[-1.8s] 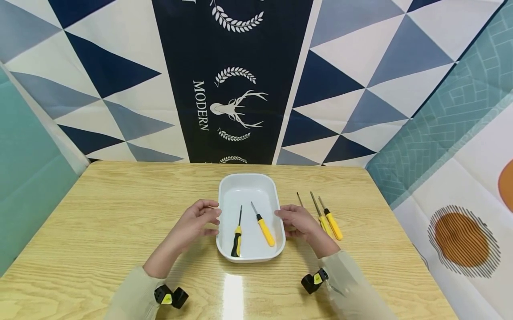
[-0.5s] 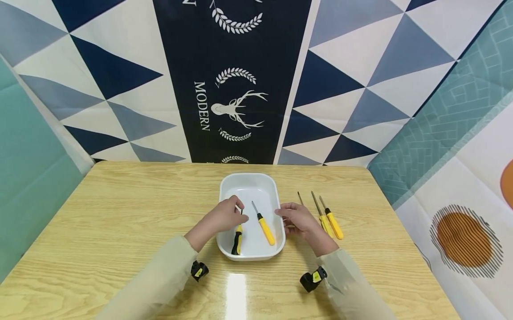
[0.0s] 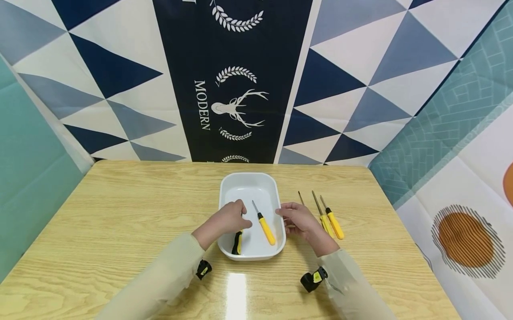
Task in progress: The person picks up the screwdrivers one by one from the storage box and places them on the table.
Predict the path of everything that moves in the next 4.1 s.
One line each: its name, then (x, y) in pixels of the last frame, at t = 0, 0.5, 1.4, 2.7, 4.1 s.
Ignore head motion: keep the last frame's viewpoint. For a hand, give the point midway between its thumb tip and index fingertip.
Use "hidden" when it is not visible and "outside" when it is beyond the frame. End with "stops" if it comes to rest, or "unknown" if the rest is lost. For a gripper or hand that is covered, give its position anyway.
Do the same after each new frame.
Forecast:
black and yellow grip screwdriver: (240, 231) (240, 231) (240, 232) (245, 216) (240, 202)
left hand: (255, 220) (253, 223) (249, 234) (252, 220) (249, 205)

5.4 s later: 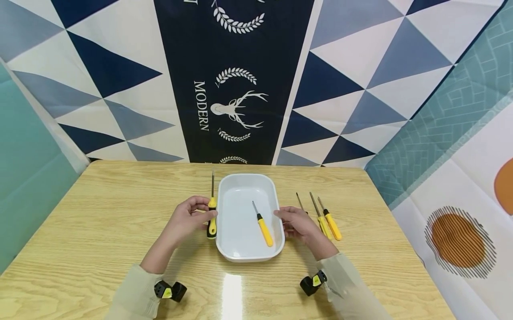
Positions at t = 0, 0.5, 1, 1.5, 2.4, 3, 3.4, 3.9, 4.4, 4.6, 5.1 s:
black and yellow grip screwdriver: (212, 205) (207, 208) (196, 212) (190, 215) (180, 217) (171, 219) (168, 220) (165, 222) (163, 225) stops
left hand: (222, 208) (216, 211) (205, 214) (199, 217) (190, 218) (181, 220) unknown

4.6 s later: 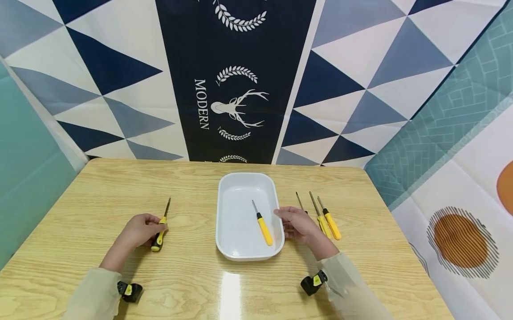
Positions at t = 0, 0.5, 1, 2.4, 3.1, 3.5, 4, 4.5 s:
left hand: (171, 225) (170, 225) (170, 225) (183, 207) (211, 202) (224, 201) (235, 203) (249, 208)

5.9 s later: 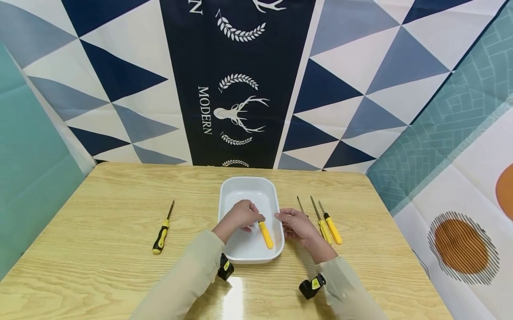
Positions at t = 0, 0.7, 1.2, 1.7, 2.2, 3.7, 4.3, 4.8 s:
yellow screwdriver with black collar: (263, 226) (263, 226) (264, 228) (261, 227) (262, 222) (227, 210) (207, 211) (198, 215)
left hand: (268, 218) (270, 227) (271, 224) (269, 226) (271, 223) (238, 209) (218, 209) (209, 212)

